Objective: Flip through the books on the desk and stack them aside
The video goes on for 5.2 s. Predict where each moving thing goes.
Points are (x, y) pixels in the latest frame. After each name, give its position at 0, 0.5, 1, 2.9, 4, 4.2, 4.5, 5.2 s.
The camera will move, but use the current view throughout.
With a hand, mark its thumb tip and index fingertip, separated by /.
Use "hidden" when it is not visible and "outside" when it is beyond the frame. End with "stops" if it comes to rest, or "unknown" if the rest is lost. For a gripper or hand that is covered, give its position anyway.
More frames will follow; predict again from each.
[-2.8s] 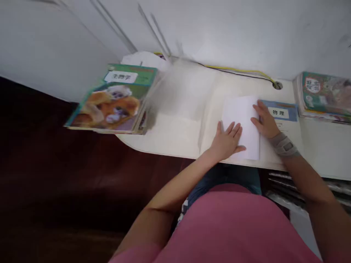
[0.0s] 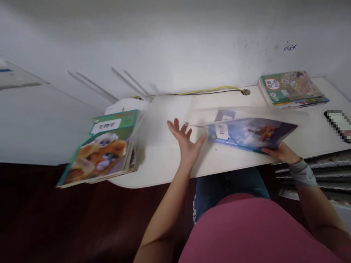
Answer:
blue physics textbook: (251, 134) (248, 130) hidden hidden (240, 133) (235, 135) (232, 134) (230, 134)
right hand: (261, 150)/(256, 137) (268, 132)/(266, 129) (276, 93)/(278, 83) (234, 80)/(234, 84) (266, 112)/(265, 113) (259, 110)/(258, 110) (252, 108)/(250, 106) (238, 113)/(235, 109)

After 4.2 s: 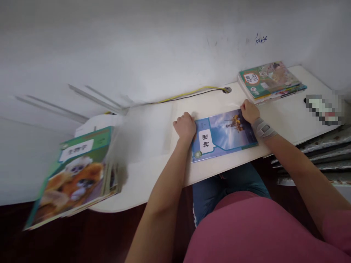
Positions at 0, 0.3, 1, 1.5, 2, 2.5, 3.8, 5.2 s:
left hand: (191, 118)/(190, 118) (185, 121)/(182, 118) (218, 126)/(210, 118) (211, 127)/(206, 118) (222, 128)/(219, 118) (213, 128)/(208, 118) (191, 124)/(190, 123) (182, 124)/(180, 125)
right hand: (243, 106)/(242, 106) (236, 105)/(233, 103) (222, 112)/(219, 109) (225, 121)/(226, 111) (223, 121)/(224, 112) (218, 125)/(215, 117) (232, 113)/(230, 110) (238, 106)/(238, 104)

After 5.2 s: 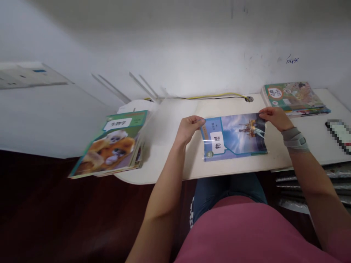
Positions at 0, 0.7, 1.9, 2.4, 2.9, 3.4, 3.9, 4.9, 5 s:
blue physics textbook: (234, 136) (235, 138) (235, 140) (234, 140) (234, 139) (235, 138) (252, 105) (288, 95) (288, 95)
clear plastic book cover: hidden hidden hidden hidden hidden hidden (237, 144) (240, 137) (233, 137)
left hand: (206, 121)/(204, 122) (207, 122)/(203, 121) (214, 126)/(212, 122) (213, 118)/(209, 121) (207, 140)/(206, 142) (211, 137)/(212, 138) (226, 115)/(228, 107) (263, 98)/(263, 95) (255, 106)/(257, 101)
right hand: (258, 115)/(258, 114) (254, 115)/(259, 121) (246, 127)/(243, 122) (246, 127)/(243, 122) (245, 127)/(243, 122) (245, 127)/(242, 123) (249, 119)/(250, 115) (252, 120)/(249, 122) (252, 120)/(249, 122)

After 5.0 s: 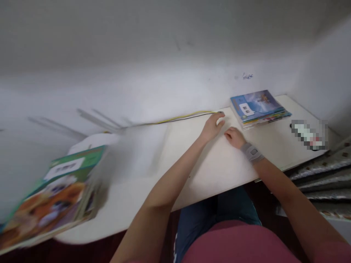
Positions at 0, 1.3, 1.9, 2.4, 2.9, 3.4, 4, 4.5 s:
green biology textbook with monkeys on the cover: (54, 194) (54, 194) (54, 194) (54, 194) (53, 198) (60, 201) outside (134, 151)
clear plastic book cover: (206, 157) (170, 145) (201, 160) (199, 163) stops
left hand: (223, 121)/(224, 116) (151, 174)/(155, 158) (154, 190)/(154, 183) (153, 193)/(154, 185) (88, 191)/(73, 183) (86, 203)/(72, 199) outside (76, 204)/(61, 177)
right hand: (226, 135)/(224, 137) (212, 157)/(211, 140) (244, 172)/(234, 164) (238, 177)/(235, 167) (240, 165)/(240, 153) (240, 165)/(240, 154) (237, 170)/(236, 157) (235, 168)/(234, 158)

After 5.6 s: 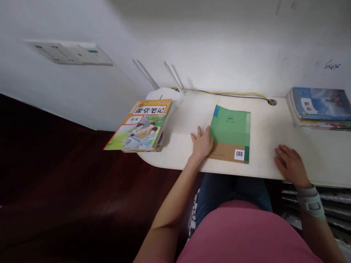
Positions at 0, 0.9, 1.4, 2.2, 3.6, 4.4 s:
green biology textbook with monkeys on the cover: (229, 134) (228, 135) (229, 131) (238, 134) (236, 133) (238, 135)
left hand: (210, 137)/(208, 127) (207, 140)/(207, 132) (206, 137)/(210, 141) (254, 155)/(266, 147) (255, 153)/(266, 143) (262, 158)/(271, 153)
right hand: (276, 159)/(274, 150) (244, 163)/(243, 152) (243, 163)/(243, 152) (274, 155)/(273, 145) (271, 150)/(277, 141) (281, 152)/(277, 143)

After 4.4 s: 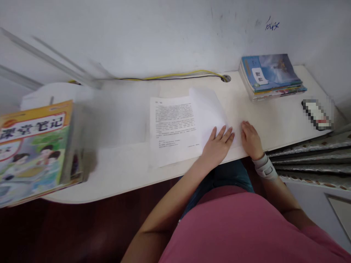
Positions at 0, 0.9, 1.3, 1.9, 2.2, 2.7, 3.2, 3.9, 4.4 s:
green biology textbook with monkeys on the cover: (192, 128) (195, 127) (196, 127) (198, 126) (197, 127) (199, 126) (203, 125) stops
left hand: (226, 143)/(235, 135) (227, 124)/(221, 109) (230, 126)/(223, 111) (215, 130)/(205, 109) (218, 127)/(208, 109) (214, 121)/(208, 105) (224, 130)/(215, 113) (219, 111)/(209, 99) (221, 112)/(212, 98)
right hand: (243, 132)/(239, 123) (235, 135)/(236, 126) (235, 135)/(236, 127) (241, 130)/(242, 116) (239, 131)/(241, 118) (239, 131)/(240, 118) (238, 131)/(240, 117) (244, 120)/(243, 110) (243, 120)/(243, 110)

